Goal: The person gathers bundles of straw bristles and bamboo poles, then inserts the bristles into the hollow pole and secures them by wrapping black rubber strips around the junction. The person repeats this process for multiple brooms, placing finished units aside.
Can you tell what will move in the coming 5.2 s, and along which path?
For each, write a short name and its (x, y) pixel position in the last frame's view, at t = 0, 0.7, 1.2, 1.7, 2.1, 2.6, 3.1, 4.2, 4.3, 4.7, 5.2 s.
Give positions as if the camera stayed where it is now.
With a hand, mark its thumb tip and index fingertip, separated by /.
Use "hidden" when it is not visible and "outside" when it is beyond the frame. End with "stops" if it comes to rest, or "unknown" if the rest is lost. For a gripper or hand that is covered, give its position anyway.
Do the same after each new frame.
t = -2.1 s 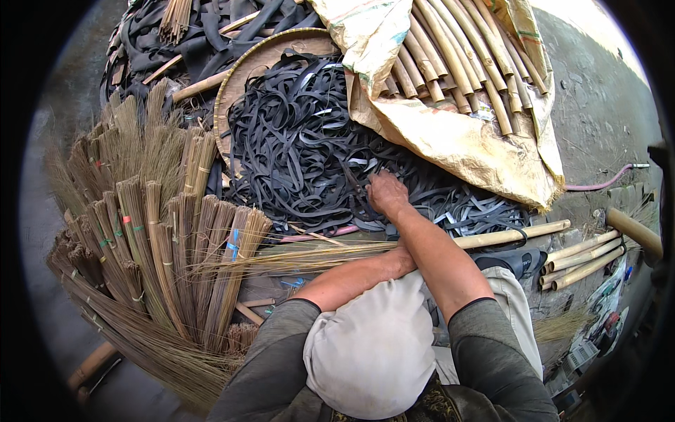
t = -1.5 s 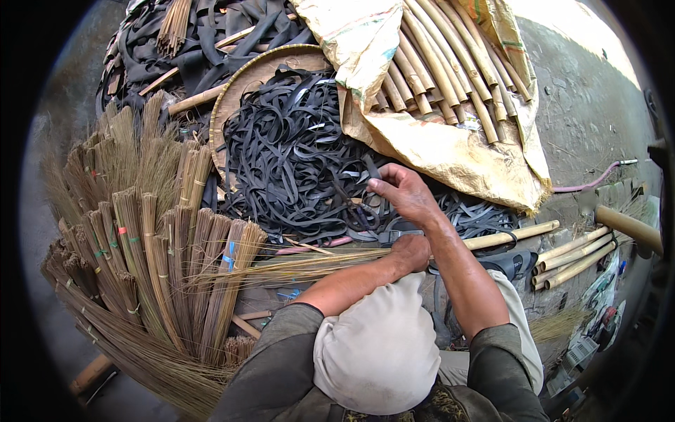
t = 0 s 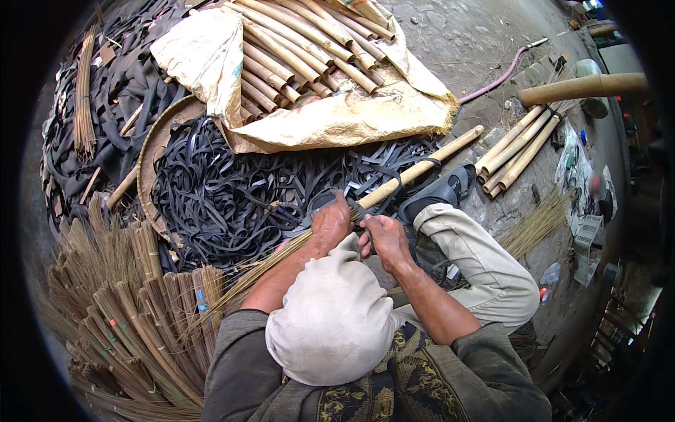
bamboo pole broom with straw bristles: (369, 200) (370, 200) (371, 201) (374, 198) (372, 200) (379, 206) (379, 203) (381, 202) (384, 203) (377, 203) (374, 201)
black rubber strip: (359, 211) (382, 218) (362, 214) (363, 210) (364, 215) (367, 223) (362, 216) (370, 224) (370, 224) (367, 225) (364, 213)
left hand: (347, 219)/(338, 205) (349, 224)/(343, 214) (349, 224)/(343, 211) (347, 223)/(334, 189) (351, 221)/(345, 210) (362, 226)/(358, 218) (368, 232)/(359, 227) (367, 223)/(357, 208) (372, 225)/(356, 210) (366, 222)/(352, 216) (360, 222)/(348, 213)
right hand: (367, 216)/(361, 227) (392, 179)/(403, 173) (370, 218)/(365, 225) (370, 213)/(365, 225) (370, 214)/(365, 226) (379, 236)/(382, 236) (378, 220)/(378, 210) (384, 236)/(381, 247) (387, 240)/(383, 253) (383, 228)/(376, 239) (381, 219)/(376, 233)

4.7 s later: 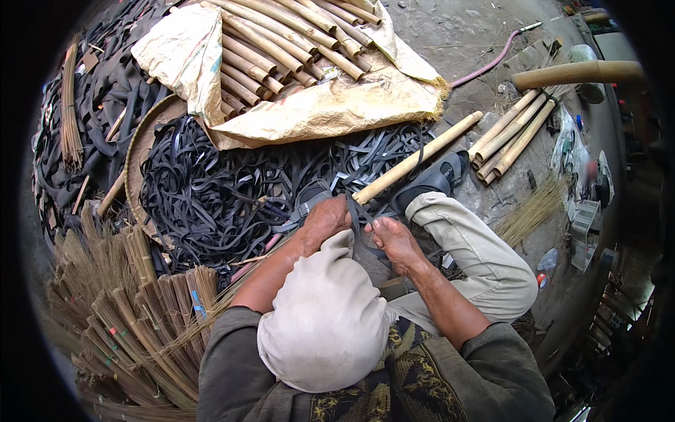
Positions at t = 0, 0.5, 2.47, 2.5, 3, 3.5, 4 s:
bamboo pole broom with straw bristles: (367, 194) (364, 192) (378, 193) (378, 193) (372, 190) (367, 182) (391, 200)
black rubber strip: (356, 217) (353, 205) (369, 212) (369, 211) (359, 202) (355, 217) (364, 215)
left hand: (357, 214)/(341, 208) (350, 214)/(337, 205) (366, 217)/(352, 210) (365, 216)/(351, 209) (357, 214)/(341, 203) (351, 206)/(342, 198) (381, 235)/(375, 239)
right hand: (373, 221)/(367, 232) (371, 211)/(366, 226) (376, 215)/(373, 224) (376, 213)/(372, 222) (371, 202)/(362, 214) (381, 242)/(381, 255) (366, 210)/(363, 197)

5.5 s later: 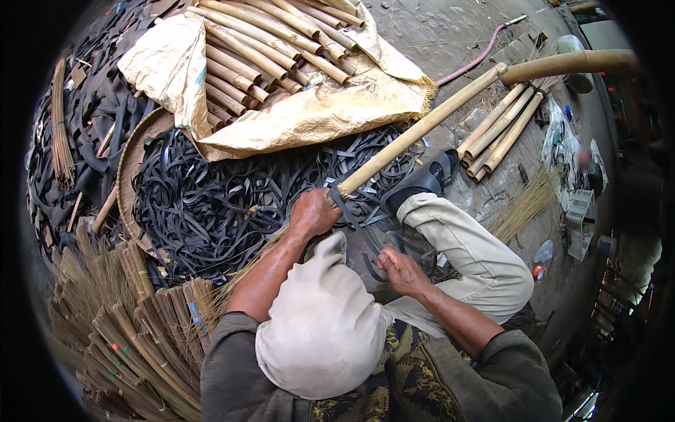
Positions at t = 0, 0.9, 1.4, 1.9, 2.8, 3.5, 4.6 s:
bamboo pole broom with straw bristles: (352, 184) (373, 179) (354, 196) (351, 186) (357, 183) (353, 195) (353, 190)
black rubber strip: (350, 216) (333, 190) (339, 213) (343, 216) (337, 200) (340, 210) (338, 204)
left hand: (343, 206)/(331, 202) (337, 218)/(328, 209) (336, 216)/(327, 209) (337, 208)/(327, 204) (336, 214)/(325, 205) (337, 219)/(327, 209) (347, 220)/(328, 214)
right hand: (381, 257)/(382, 264) (329, 195)/(338, 203) (346, 217)/(344, 229) (367, 261)/(370, 268) (349, 190)/(353, 196) (350, 219)/(347, 229) (357, 203)/(361, 195)

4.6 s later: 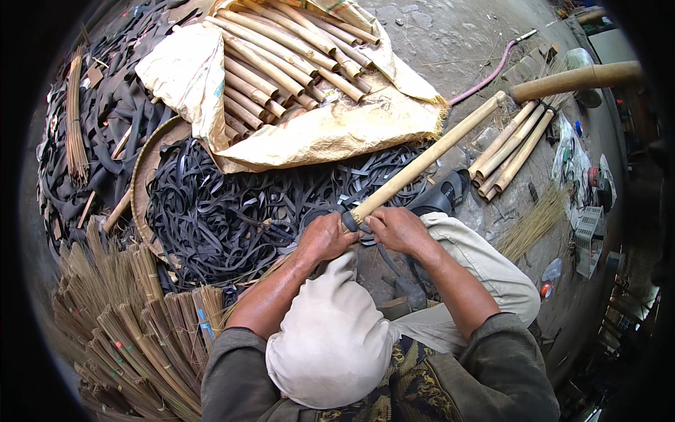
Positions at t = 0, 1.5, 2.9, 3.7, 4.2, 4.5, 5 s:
left hand: (360, 238)/(341, 231) (360, 234)/(342, 233) (362, 233)/(350, 231) (367, 226)/(357, 233) (364, 227)/(349, 233) (363, 227)/(351, 233) (362, 223)/(354, 230)
right hand: (369, 221)/(374, 214) (368, 228)/(366, 242) (363, 209)/(355, 194) (372, 233)/(374, 232) (365, 236)/(371, 235) (363, 236)/(372, 233) (370, 232)/(375, 229)

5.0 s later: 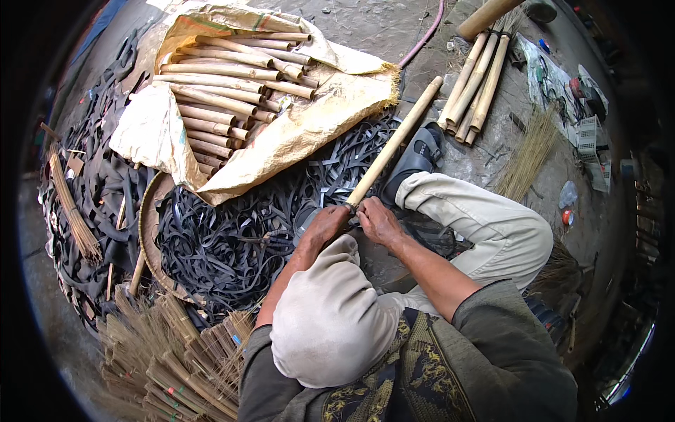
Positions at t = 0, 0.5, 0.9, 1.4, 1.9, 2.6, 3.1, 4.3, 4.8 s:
bamboo pole broom with straw bristles: (358, 194) (314, 172) (306, 152) (585, 126) (521, 90) (516, 77) stops
black rubber strip: (350, 208) (289, 188) (184, 170) (602, 105) (526, 74) (523, 55) stops
bunch of straw bristles: (535, 156) (535, 156) (535, 156) (535, 156) (535, 156) (535, 156) (535, 156) (524, 183) (527, 186)
left hand: (349, 208)/(346, 217) (302, 194)/(285, 182) (207, 192)/(201, 141) (272, 151)/(274, 111) (248, 177)/(244, 148) (228, 181)/(221, 154) (224, 185)/(219, 160) (225, 186)/(218, 162) (240, 181)/(232, 156)
right hand: (360, 214)/(364, 209) (488, 124)/(494, 109) (493, 155)/(510, 137) (472, 195)/(470, 198) (463, 166)/(465, 172) (498, 216)/(503, 224) (492, 212)/(498, 218) (493, 214)/(498, 220) (500, 211)/(499, 217)

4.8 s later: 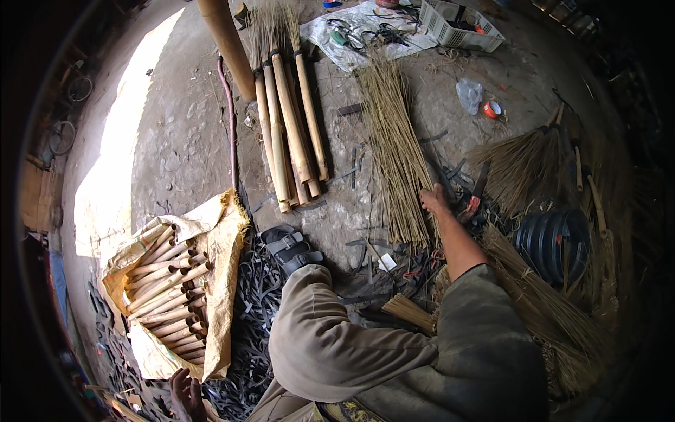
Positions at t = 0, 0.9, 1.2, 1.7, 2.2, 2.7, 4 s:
bunch of straw bristles: (413, 150) (435, 149) (463, 144) (369, 144) (348, 149) (283, 148) (196, 105)
left hand: (195, 380)/(184, 369) (193, 382)/(185, 371) (195, 381)/(187, 371) (205, 366)/(197, 352) (218, 335)/(210, 318) (309, 292)/(267, 225) (280, 247)/(273, 224)
right hand: (419, 191)/(429, 191) (427, 176)/(436, 177) (414, 182)/(408, 188) (377, 200)/(387, 201) (380, 214)/(388, 207) (348, 250)/(355, 240) (170, 210)/(179, 218)

